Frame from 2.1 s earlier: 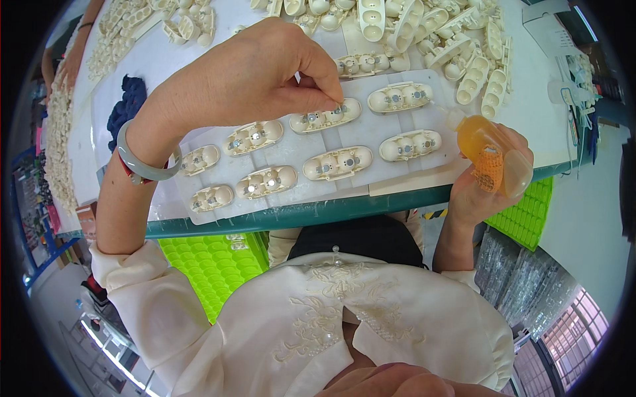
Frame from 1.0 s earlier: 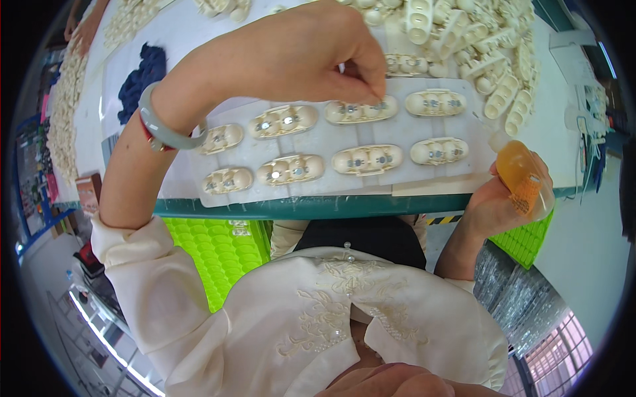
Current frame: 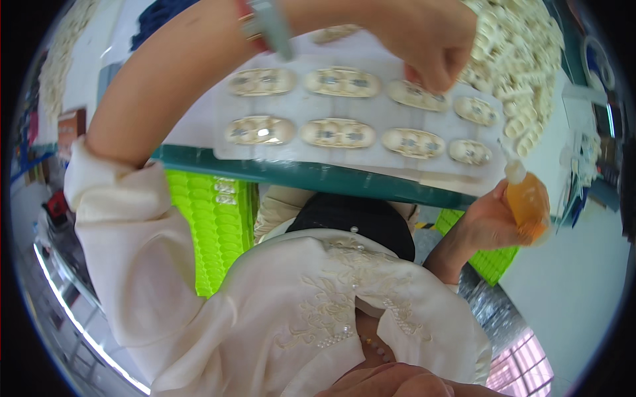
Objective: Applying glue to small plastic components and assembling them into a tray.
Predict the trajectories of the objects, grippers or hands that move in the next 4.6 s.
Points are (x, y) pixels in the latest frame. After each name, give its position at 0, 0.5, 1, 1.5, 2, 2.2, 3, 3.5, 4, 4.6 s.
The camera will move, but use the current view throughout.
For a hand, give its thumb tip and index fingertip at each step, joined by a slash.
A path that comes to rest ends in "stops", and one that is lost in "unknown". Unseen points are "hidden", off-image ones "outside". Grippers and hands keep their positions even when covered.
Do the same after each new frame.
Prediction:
amber glue bottle: (527, 201) (347, 188) (335, 176) (344, 180) (373, 192) (369, 191) (385, 199) (379, 209) (404, 206) (410, 199)
left hand: (437, 80)/(429, 78) (451, 96)/(441, 87) (454, 96)/(445, 89) (451, 93)/(444, 91) (449, 94)/(438, 92) (449, 94)/(439, 93) (444, 94)/(434, 94) (443, 79)/(437, 83) outside outside
right hand: (531, 231)/(534, 191) (317, 213)/(359, 164) (310, 189)/(339, 151) (317, 186)/(353, 154) (338, 205)/(386, 167) (335, 208)/(381, 165) (351, 204)/(395, 177) (355, 218)/(388, 184) (377, 206)/(420, 184) (379, 204)/(423, 178)

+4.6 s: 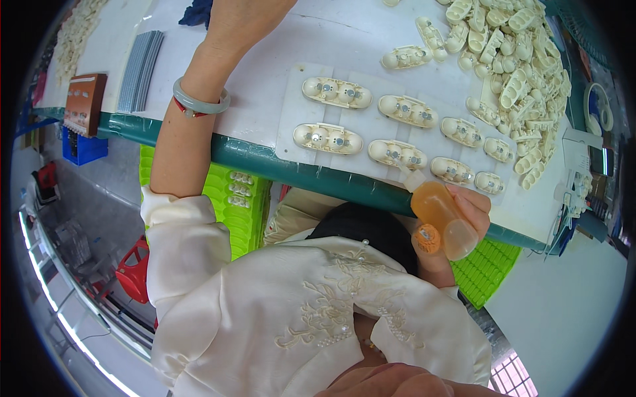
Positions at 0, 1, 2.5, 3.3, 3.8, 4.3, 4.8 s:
amber glue bottle: (442, 215) (450, 224) (467, 234) (472, 239) (475, 236) (476, 234) (495, 243)
right hand: (414, 218)/(455, 198) (424, 223)/(461, 206) (446, 241)/(481, 222) (453, 241)/(486, 229) (460, 237)/(485, 224) (454, 233)/(486, 222) (488, 230)/(506, 234)

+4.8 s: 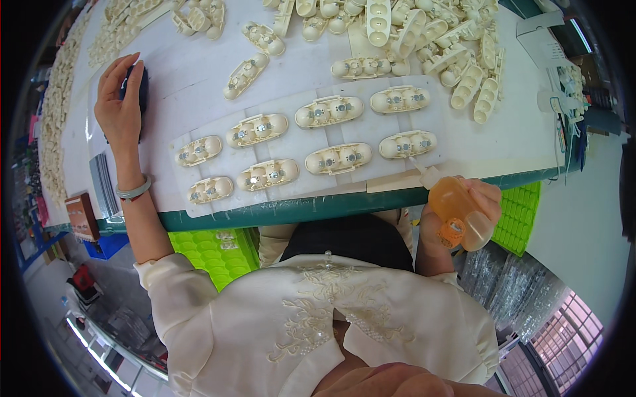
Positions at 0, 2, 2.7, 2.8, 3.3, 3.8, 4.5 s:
amber glue bottle: (458, 209) (465, 207) (440, 211) (436, 209) (427, 202) (515, 199) (184, 62)
right hand: (441, 197)/(472, 192) (449, 202)/(477, 188) (417, 219)/(452, 204) (420, 214)/(444, 206) (418, 212)/(420, 217) (497, 200)/(527, 192) (179, 76)/(164, 44)

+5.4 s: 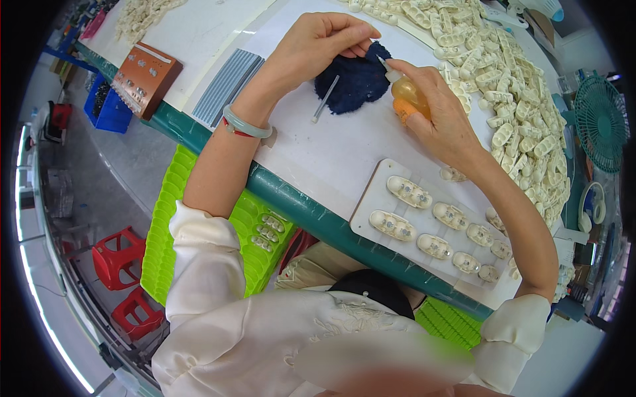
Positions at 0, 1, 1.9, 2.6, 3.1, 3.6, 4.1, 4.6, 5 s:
amber glue bottle: (410, 99) (414, 109) (425, 114) (416, 107) (431, 111) (428, 121) (437, 132) (425, 137) (434, 139)
dark blue cloth: (353, 79) (359, 89) (360, 94) (362, 100) (360, 97) (362, 98) (362, 103) (363, 105) (357, 106)
left hand: (372, 40)/(374, 38) (368, 68)/(383, 57) (374, 72)/(376, 59) (378, 80)/(377, 69) (379, 69)/(382, 56) (377, 73)/(390, 53) (382, 80)/(392, 54) (383, 84)/(390, 56) (379, 79)/(386, 53)
right hand: (409, 110)/(393, 66) (400, 107)/(389, 74) (408, 120)/(399, 84) (409, 112)/(390, 88) (422, 118)/(403, 94) (418, 119)/(402, 86) (444, 94)/(400, 88) (419, 121)/(398, 95) (440, 106)/(401, 99)

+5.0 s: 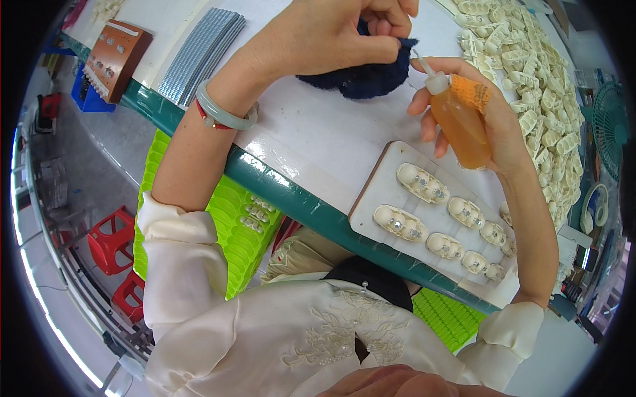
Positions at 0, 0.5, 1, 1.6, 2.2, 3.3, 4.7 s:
amber glue bottle: (460, 124) (464, 123) (452, 119) (446, 118) (457, 126) (552, 294) (545, 279)
dark blue cloth: (364, 72) (365, 72) (362, 75) (362, 75) (362, 76) (372, 42) (361, 40)
left hand: (394, 41)/(405, 9) (404, 46)/(413, 9) (402, 49)/(409, 15) (401, 47)/(407, 15) (400, 47)/(407, 13) outside (384, 212)/(403, 200)
right hand: (472, 84)/(420, 69) (477, 75)/(424, 67) (451, 82)/(416, 64) (439, 96)/(420, 71) (462, 76)/(418, 77) (561, 292)/(574, 289) (492, 271)/(504, 257)

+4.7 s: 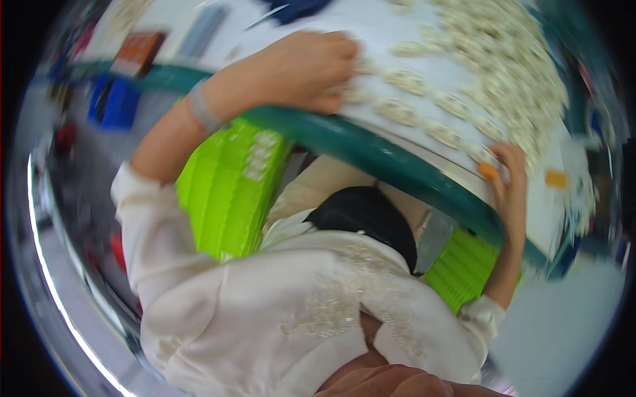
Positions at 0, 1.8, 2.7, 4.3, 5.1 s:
cream oval plastic component: (362, 66) (362, 66) (201, 186) hidden hidden
cream oval plastic component: (443, 134) (443, 134) (258, 188) hidden hidden
cream oval plastic component: (406, 81) (406, 81) (406, 81) (406, 81) (181, 102)
cream oval plastic component: (489, 127) (489, 127) (489, 127) (489, 127) (269, 183)
left hand: (329, 92)/(337, 75) (321, 108)/(325, 74) (200, 202)/(194, 191) (402, 89)/(411, 59) (182, 122)/(179, 106)
right hand: (489, 173)/(494, 152) (477, 160)/(496, 130) (261, 192)/(256, 182) (502, 147)/(509, 122) (278, 195)/(272, 178)

